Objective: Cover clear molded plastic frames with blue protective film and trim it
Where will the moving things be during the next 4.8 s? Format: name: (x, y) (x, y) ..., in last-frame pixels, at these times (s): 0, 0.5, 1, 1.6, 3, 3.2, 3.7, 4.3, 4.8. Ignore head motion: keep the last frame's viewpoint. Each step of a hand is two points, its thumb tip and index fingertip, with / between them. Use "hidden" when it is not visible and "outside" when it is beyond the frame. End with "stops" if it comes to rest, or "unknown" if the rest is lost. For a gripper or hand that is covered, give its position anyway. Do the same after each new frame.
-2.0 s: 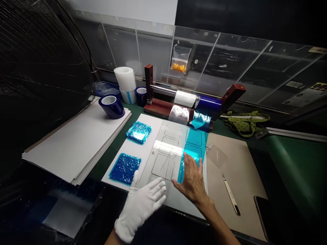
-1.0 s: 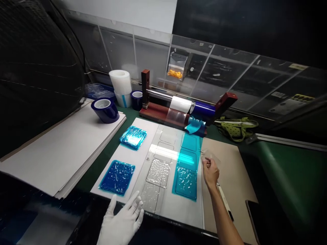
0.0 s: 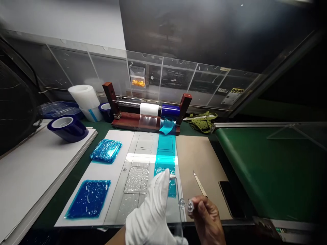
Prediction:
craft knife with pale handle: (200, 185) (200, 185) (200, 185) (200, 185) (200, 185) (200, 185) (200, 185) (204, 187) (183, 244)
clear molded plastic frame: (173, 208) (169, 228) (162, 228) (164, 222) (168, 215) (169, 214) (155, 203) (152, 213) (165, 243)
small clear plastic sprue: (188, 205) (183, 221) (175, 225) (176, 218) outside outside hidden hidden hidden
left hand: (180, 238)/(166, 174) outside/(173, 188) (162, 244)/(170, 194) (173, 239)/(172, 191) (179, 244)/(174, 193) (180, 244)/(175, 194) (168, 226)/(160, 181) (159, 243)/(161, 187) outside/(186, 206)
right hand: (200, 199)/(192, 198) (188, 214)/(180, 219) (180, 220)/(176, 226) (178, 210)/(177, 217) outside outside (216, 207)/(213, 207) (205, 184)/(199, 183) outside

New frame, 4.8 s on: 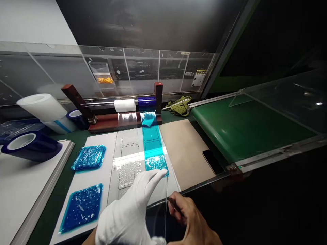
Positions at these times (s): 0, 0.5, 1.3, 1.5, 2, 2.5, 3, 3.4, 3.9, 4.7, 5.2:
craft knife with pale handle: (173, 203) (171, 199) (202, 200) (195, 163) stops
clear molded plastic frame: (157, 208) (162, 214) (161, 194) (159, 183) (146, 173) (139, 158) (132, 145) stops
plastic frame with blue film: (156, 165) (156, 165) (156, 165) (156, 165) (156, 165) (156, 165) (156, 165) (156, 165) (156, 165) (157, 168) (164, 196)
blue protective film strip: (152, 141) (152, 141) (152, 141) (152, 141) (152, 141) (152, 141) (152, 141) (152, 141) (152, 141) (153, 141) (154, 152)
left hand: (159, 241)/(164, 171) outside/(172, 177) (167, 223)/(169, 163) (167, 203)/(159, 158) (153, 170)/(143, 157) unknown
right hand: outside/(166, 207) outside/(168, 220) (196, 185)/(202, 195) (193, 162)/(190, 159) (149, 194)/(158, 163) (141, 176)/(140, 153) (136, 156)/(132, 141) (135, 157)/(131, 142) (146, 144)/(147, 137) (161, 157)/(164, 152) (168, 179)/(170, 171)

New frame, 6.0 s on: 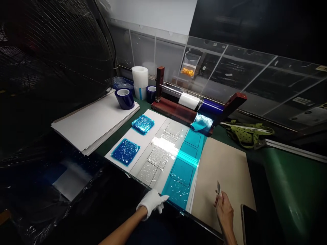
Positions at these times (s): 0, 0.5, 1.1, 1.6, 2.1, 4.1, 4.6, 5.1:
craft knife with pale handle: (220, 196) (161, 168) (169, 170) (169, 197) (163, 202) (176, 152) (171, 149) (182, 175)
clear molded plastic frame: (148, 174) (148, 174) (148, 174) (148, 174) (148, 178) (183, 166) stops
left hand: (168, 193)/(164, 202) (141, 167)/(141, 164) (140, 169)/(141, 163) (135, 181)/(135, 173) (137, 177)/(140, 173) unknown
right hand: (220, 193)/(215, 193) (158, 164)/(155, 166) (164, 166)/(162, 171) (167, 193)/(165, 194) (156, 197)/(157, 201) (172, 148)/(170, 150) (169, 145)/(166, 148) (178, 167)/(177, 169)

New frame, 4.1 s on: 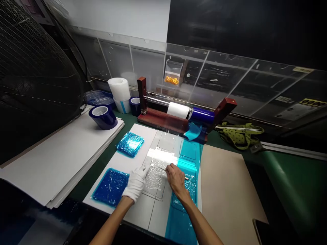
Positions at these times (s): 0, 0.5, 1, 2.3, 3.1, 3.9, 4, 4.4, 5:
craft knife with pale handle: (174, 174) (167, 169) (185, 201) hidden (223, 226) (207, 208) (211, 210) outside outside
clear molded plastic frame: (155, 181) (155, 181) (155, 181) (178, 151) (188, 162) stops
plastic frame with blue film: (182, 223) (182, 223) (182, 223) (182, 223) (182, 223) (182, 223) (182, 223) (182, 223) (184, 234)
right hand: (169, 170)/(167, 173) (164, 166)/(162, 169) (179, 193)/(178, 195) unknown

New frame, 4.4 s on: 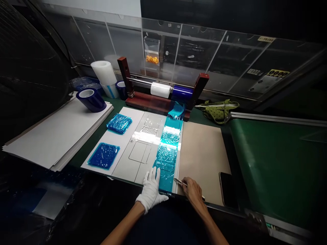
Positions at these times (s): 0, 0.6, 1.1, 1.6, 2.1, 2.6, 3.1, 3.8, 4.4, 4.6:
craft knife with pale handle: (189, 189) (176, 199) (163, 190) (163, 180) (183, 165) (176, 143) (190, 146) (188, 164) (184, 170) (187, 173)
clear molded plastic frame: (166, 157) (166, 157) (166, 157) (166, 157) (166, 157) (166, 157) (166, 157) (168, 156) (173, 156) (173, 160)
plastic frame with blue film: (163, 180) (162, 184) (132, 171) (105, 156) (102, 156) stops
left hand: (166, 199)/(159, 169) (153, 190)/(158, 173) (123, 164)/(124, 161) (97, 145)/(98, 146) (131, 147)/(132, 142) (159, 149)/(160, 143) (159, 148)/(160, 143) (168, 166)/(163, 146) (175, 156)/(176, 144) (170, 146)/(170, 140)
right hand: (184, 184)/(182, 185) (168, 185)/(170, 189) (154, 183)/(158, 178) (153, 176)/(157, 174) (180, 160)/(179, 160) (170, 139)/(168, 143) (185, 144)/(182, 148) (182, 159)/(180, 159) (178, 156)/(178, 162) (183, 160)/(182, 164)

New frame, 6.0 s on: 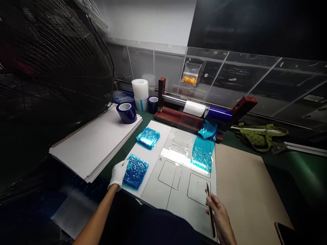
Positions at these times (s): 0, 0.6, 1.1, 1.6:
craft knife with pale handle: (211, 210) (194, 175) (191, 170) (245, 215)
clear molded plastic frame: (179, 151) (176, 153) (177, 153) (168, 188)
clear protective film strip: (185, 135) (184, 134) (185, 133) (182, 148)
left hand: (129, 160)/(128, 162) (178, 164)/(178, 147) (178, 151)/(184, 150) (163, 188)/(175, 187)
right hand: (207, 196)/(206, 192) (192, 171)/(191, 172) (189, 168)/(189, 170) (239, 213)/(242, 210)

